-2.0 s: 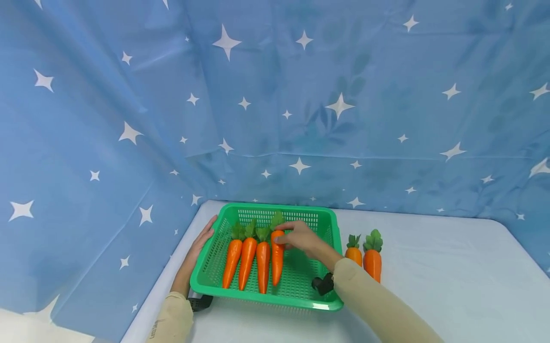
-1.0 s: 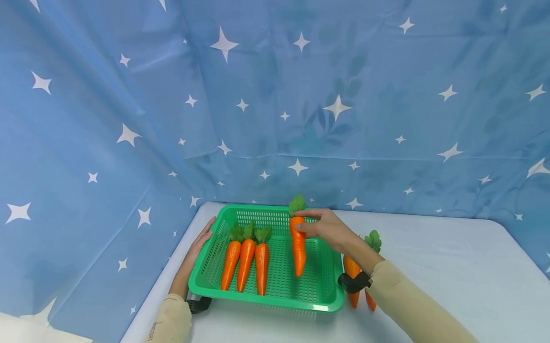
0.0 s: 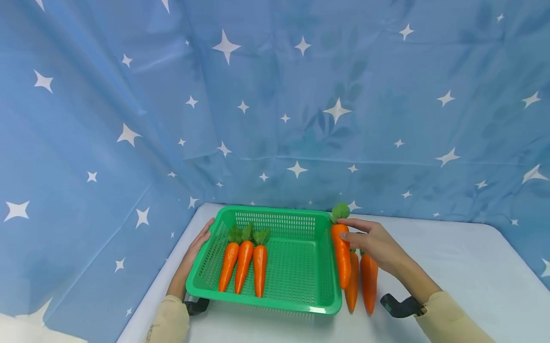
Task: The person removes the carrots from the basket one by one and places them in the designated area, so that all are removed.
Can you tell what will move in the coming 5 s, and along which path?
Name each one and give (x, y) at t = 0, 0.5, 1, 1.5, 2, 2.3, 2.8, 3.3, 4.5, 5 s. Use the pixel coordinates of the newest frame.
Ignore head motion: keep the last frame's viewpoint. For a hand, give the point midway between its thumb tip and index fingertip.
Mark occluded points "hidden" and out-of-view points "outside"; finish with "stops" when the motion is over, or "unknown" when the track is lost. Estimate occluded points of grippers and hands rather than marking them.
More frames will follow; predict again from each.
orange carrot with green leaves: (342, 253) (369, 260) (387, 265) (394, 272) (394, 274) (394, 276) (388, 278) (384, 278) (382, 270) (382, 270)
right hand: (344, 230) (367, 236) (387, 242) (397, 249) (399, 253) (398, 254) (391, 256) (390, 256) (389, 223) (365, 210)

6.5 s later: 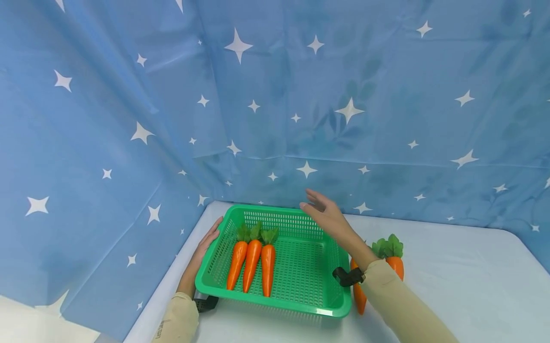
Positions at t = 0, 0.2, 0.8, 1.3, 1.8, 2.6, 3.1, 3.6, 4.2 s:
right hand: (308, 198) (299, 200) (283, 209) (273, 219) (265, 234) (262, 251) (263, 255) stops

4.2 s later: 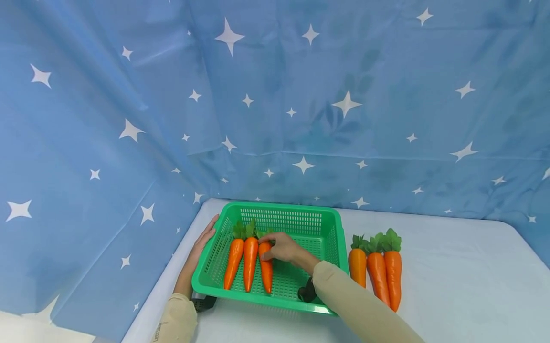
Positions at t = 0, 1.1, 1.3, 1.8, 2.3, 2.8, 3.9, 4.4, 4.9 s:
orange carrot with green leaves: (266, 264) (264, 257) (264, 254) (268, 244) (282, 241) (298, 247) (346, 252) (362, 254) (386, 259)
right hand: (263, 253) (262, 242) (262, 240) (266, 228) (280, 222) (295, 226) (344, 228) (361, 231) (386, 235)

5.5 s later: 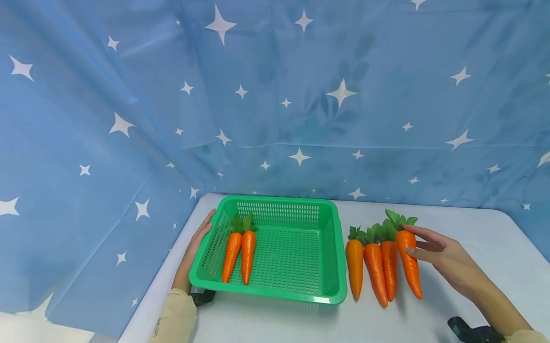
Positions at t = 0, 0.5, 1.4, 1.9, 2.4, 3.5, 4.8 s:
orange carrot with green leaves: (409, 261) (418, 269) (408, 272) (407, 271) (400, 265) stops
right hand: (409, 238) (418, 248) (407, 254) (406, 253) (412, 242) (395, 209) (318, 188)

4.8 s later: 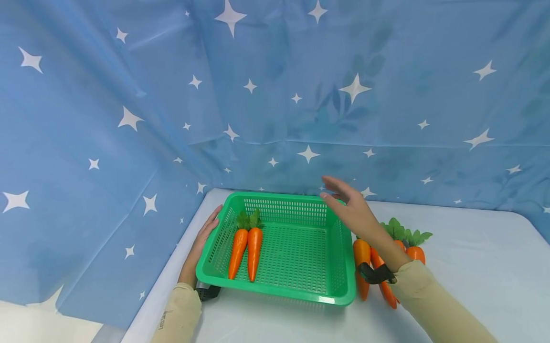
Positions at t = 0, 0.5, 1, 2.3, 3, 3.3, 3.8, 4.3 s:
right hand: (327, 187) (303, 189) (280, 193) (257, 216) (252, 229) (250, 233) (250, 236) (251, 238)

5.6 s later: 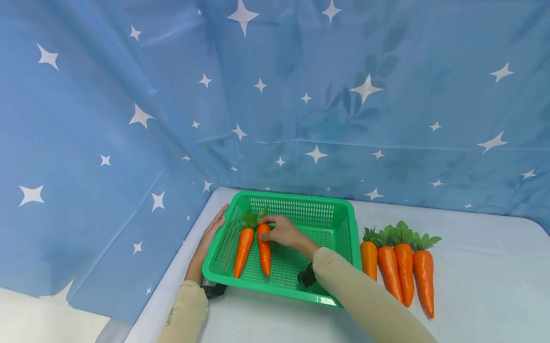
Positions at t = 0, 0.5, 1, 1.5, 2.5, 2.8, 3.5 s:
orange carrot with green leaves: (265, 247) (267, 241) (278, 231) (296, 224) (345, 236) (363, 246) (409, 264)
right hand: (262, 232) (266, 225) (277, 213) (295, 204) (345, 214) (362, 221) (411, 238)

